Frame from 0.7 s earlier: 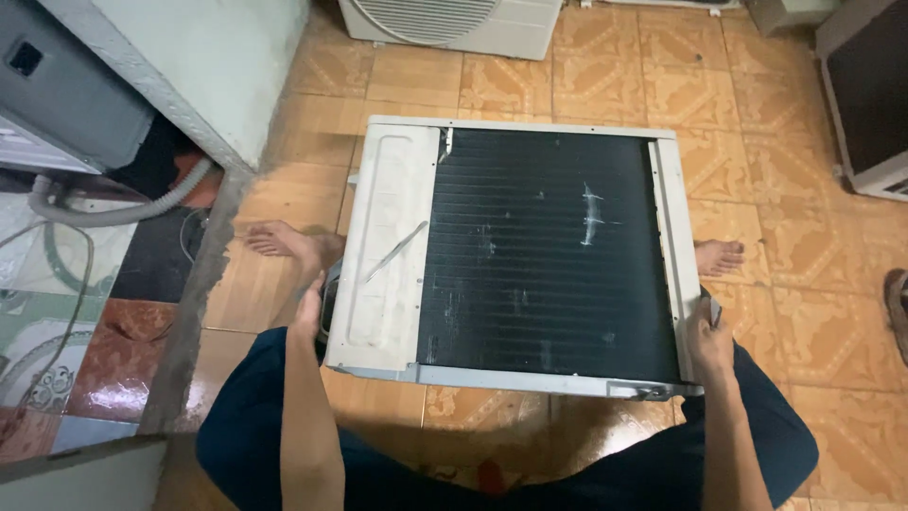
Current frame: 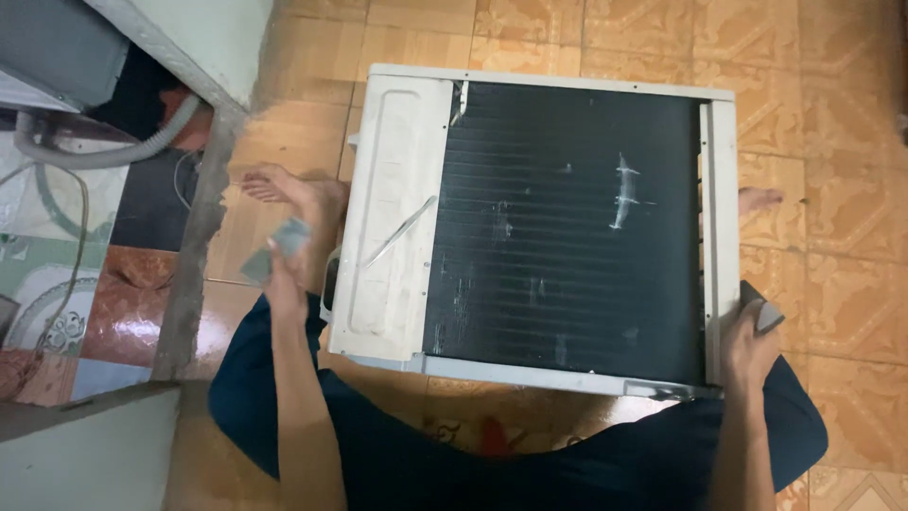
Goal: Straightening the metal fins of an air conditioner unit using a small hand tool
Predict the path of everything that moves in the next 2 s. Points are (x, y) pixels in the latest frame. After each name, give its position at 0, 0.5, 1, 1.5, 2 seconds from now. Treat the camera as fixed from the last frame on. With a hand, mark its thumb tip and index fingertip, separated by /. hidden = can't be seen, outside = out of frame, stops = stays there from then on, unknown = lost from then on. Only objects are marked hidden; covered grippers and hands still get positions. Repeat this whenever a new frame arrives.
light gray metal fin tool: (277, 250) (407, 246) (477, 221) (481, 219) (485, 214)
left hand: (272, 244)/(290, 242) (432, 248)/(420, 217) (489, 226)/(495, 215) stops

